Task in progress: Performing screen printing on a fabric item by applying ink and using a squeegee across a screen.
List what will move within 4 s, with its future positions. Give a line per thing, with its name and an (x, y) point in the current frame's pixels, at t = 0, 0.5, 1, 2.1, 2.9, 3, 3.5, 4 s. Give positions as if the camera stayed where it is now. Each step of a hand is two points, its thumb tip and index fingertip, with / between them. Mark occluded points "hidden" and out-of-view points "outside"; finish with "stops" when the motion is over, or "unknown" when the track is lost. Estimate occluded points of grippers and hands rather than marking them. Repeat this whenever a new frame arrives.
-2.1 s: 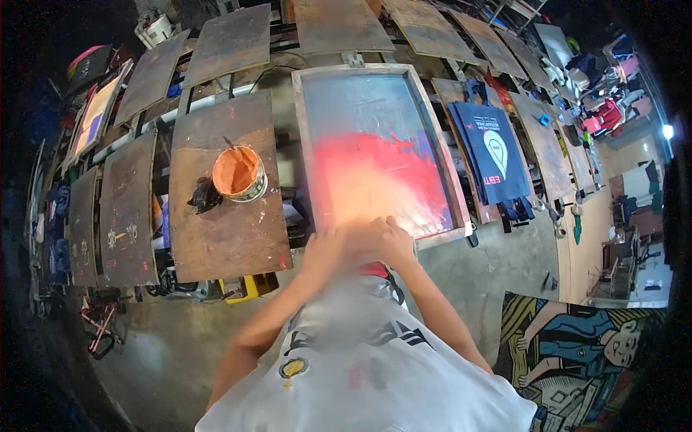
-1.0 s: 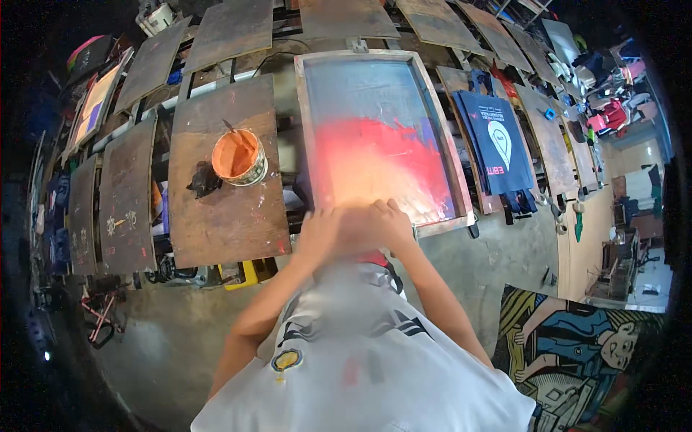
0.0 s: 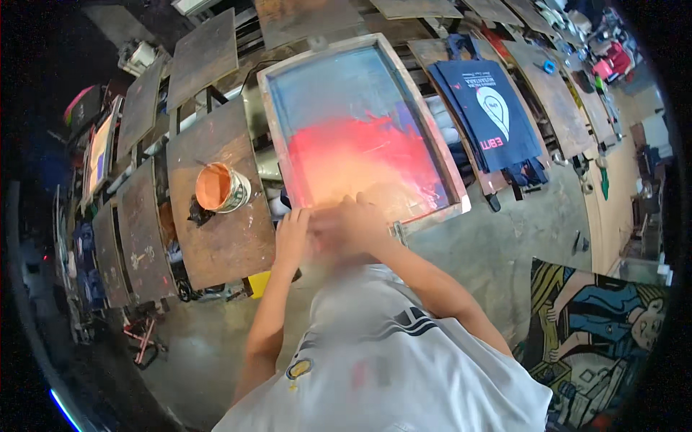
wooden-handled squeegee: (327, 220) (321, 215) (315, 194) (328, 201) (352, 205) (345, 203) (356, 206) (324, 156)
left hand: (311, 233)/(312, 217) (299, 226)/(305, 209) (296, 198)/(301, 182) (329, 219)/(315, 211) (364, 225)/(348, 217) (351, 221)/(337, 212) (357, 225)/(341, 220) (315, 176)/(305, 166)
right hand: (350, 221)/(348, 214) (342, 227)/(343, 221) (340, 201)/(339, 195) (336, 175)/(328, 180) (352, 172)/(345, 181) (344, 167)/(338, 175) (369, 181)/(366, 181) (349, 149)/(345, 146)

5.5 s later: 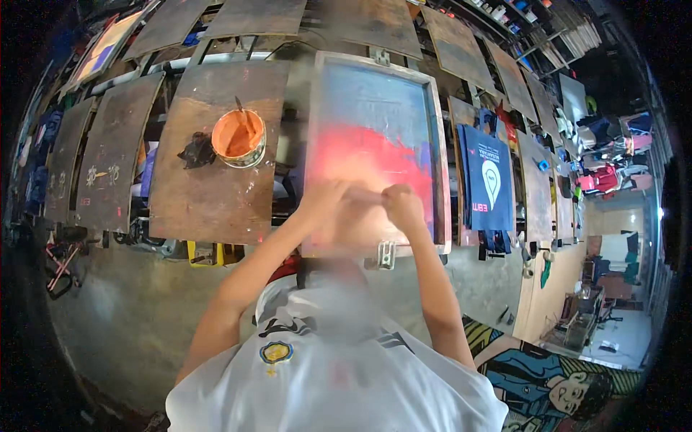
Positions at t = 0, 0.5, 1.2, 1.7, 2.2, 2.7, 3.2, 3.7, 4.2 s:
wooden-handled squeegee: (363, 198) (352, 232) (407, 204) (379, 205) (394, 209) (371, 200) (367, 205) (366, 201) (343, 225)
left hand: (345, 204)/(345, 188) (341, 236)/(335, 219) (413, 183)/(406, 174) (382, 176)/(375, 172) (405, 186)/(396, 181) (386, 181)/(376, 173) (389, 191)/(384, 180) (389, 187)/(384, 177) (330, 231)/(327, 214)
right hand: (388, 203)/(387, 200) (376, 231)/(378, 226) (404, 222)/(417, 210) (383, 221)/(391, 203) (391, 226)/(403, 217) (370, 219)/(380, 214) (354, 221)/(376, 218) (353, 214)/(372, 215) (367, 232)/(369, 221)

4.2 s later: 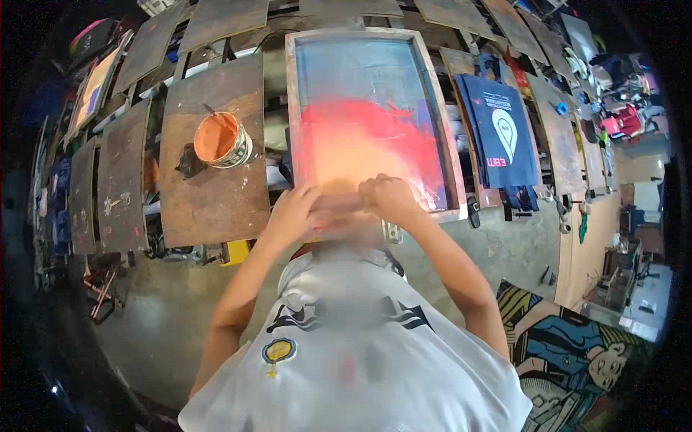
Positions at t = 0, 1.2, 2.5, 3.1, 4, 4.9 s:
wooden-handled squeegee: (339, 203) (333, 179) (346, 194) (369, 173) (380, 163) (364, 166)
left hand: (326, 212)/(319, 195) (326, 190)/(311, 171) (334, 208)/(322, 193) (356, 176)/(348, 160) (363, 163)/(369, 143) (347, 158)/(353, 148)
right hand: (367, 206)/(367, 194) (361, 178)/(358, 167) (371, 190)/(366, 179) (392, 180)/(396, 168) (392, 188)/(402, 175) (384, 187)/(386, 177)

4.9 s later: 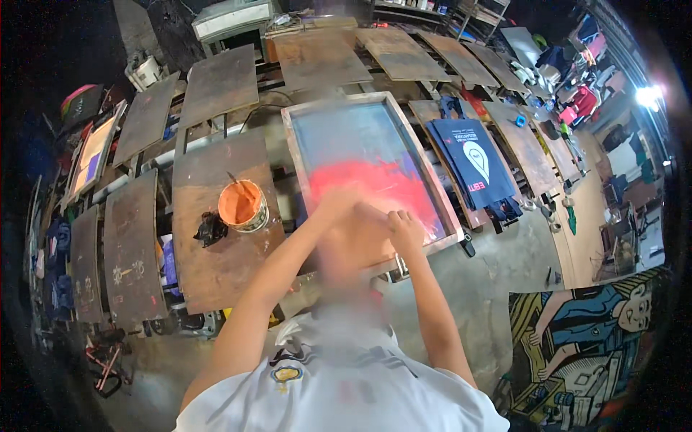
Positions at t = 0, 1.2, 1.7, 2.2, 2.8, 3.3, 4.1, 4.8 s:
wooden-handled squeegee: (371, 215) (360, 234) (351, 234) (351, 235) (368, 244) (370, 246) (356, 235) (355, 232)
left hand: (354, 210)/(358, 201) (352, 257)/(340, 248) (341, 262)/(336, 258) (344, 255)/(332, 253) (361, 259)/(349, 253) (360, 265)/(349, 256) (339, 252)/(332, 236) (335, 246)/(331, 231)
right hand: (391, 228)/(392, 219) (379, 226)/(374, 221) (368, 219)/(361, 217) (361, 213)/(361, 214) (378, 221)/(375, 221) (386, 233)/(383, 228) (375, 227)/(373, 224) (378, 227)/(374, 224)

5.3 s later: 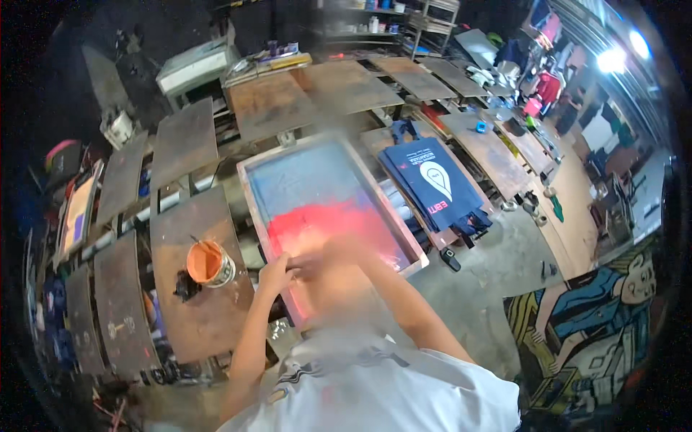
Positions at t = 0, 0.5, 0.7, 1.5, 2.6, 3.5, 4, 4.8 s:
wooden-handled squeegee: (306, 264) (324, 304) (312, 282) (314, 278) (320, 271) (313, 274) (359, 257) (328, 250)
left hand: (298, 270)/(289, 262) (307, 310)/(300, 294) (311, 295)/(296, 285) (302, 290)/(287, 281) (309, 285)/(298, 275) (302, 287)/(294, 273) (344, 265)/(343, 242) (316, 251)/(318, 232)
right hand: (333, 261)/(333, 256) (344, 293)/(342, 287) (340, 280)/(336, 274) (352, 281)/(345, 272) (343, 269)/(338, 259) (338, 272)/(336, 266) (377, 265)/(380, 259) (341, 270)/(348, 259)

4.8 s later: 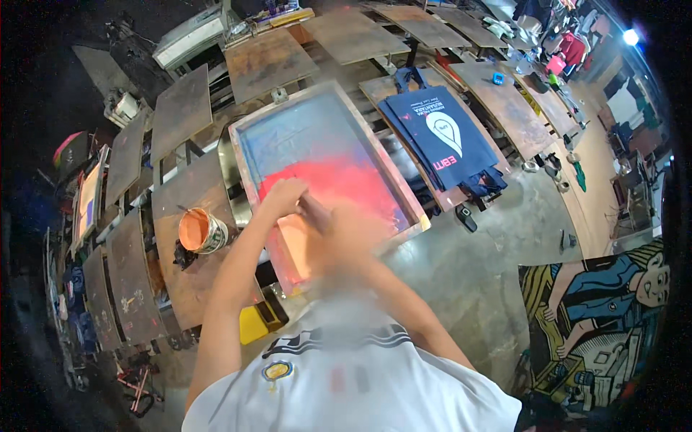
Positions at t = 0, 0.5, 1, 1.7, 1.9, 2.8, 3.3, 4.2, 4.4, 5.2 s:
wooden-handled squeegee: (315, 212) (317, 192) (284, 226) (338, 197) (360, 195) (329, 207) (325, 215) (287, 227) stops
left hand: (304, 212)/(305, 193) (307, 198)/(304, 176) (287, 240)/(266, 233) (330, 206)/(316, 189) (346, 200)/(340, 181) (314, 216)/(308, 192) (312, 220)/(306, 199) (283, 239)/(266, 224) stops
right hand: (327, 233)/(335, 221) (339, 204)/(343, 192) (306, 214)/(297, 209) (360, 201)/(357, 191) (376, 205)/(379, 194) (345, 219)/(351, 207) (337, 233)/(346, 218) (309, 232)/(309, 220) (310, 232)/(307, 219) (311, 231)/(304, 215)

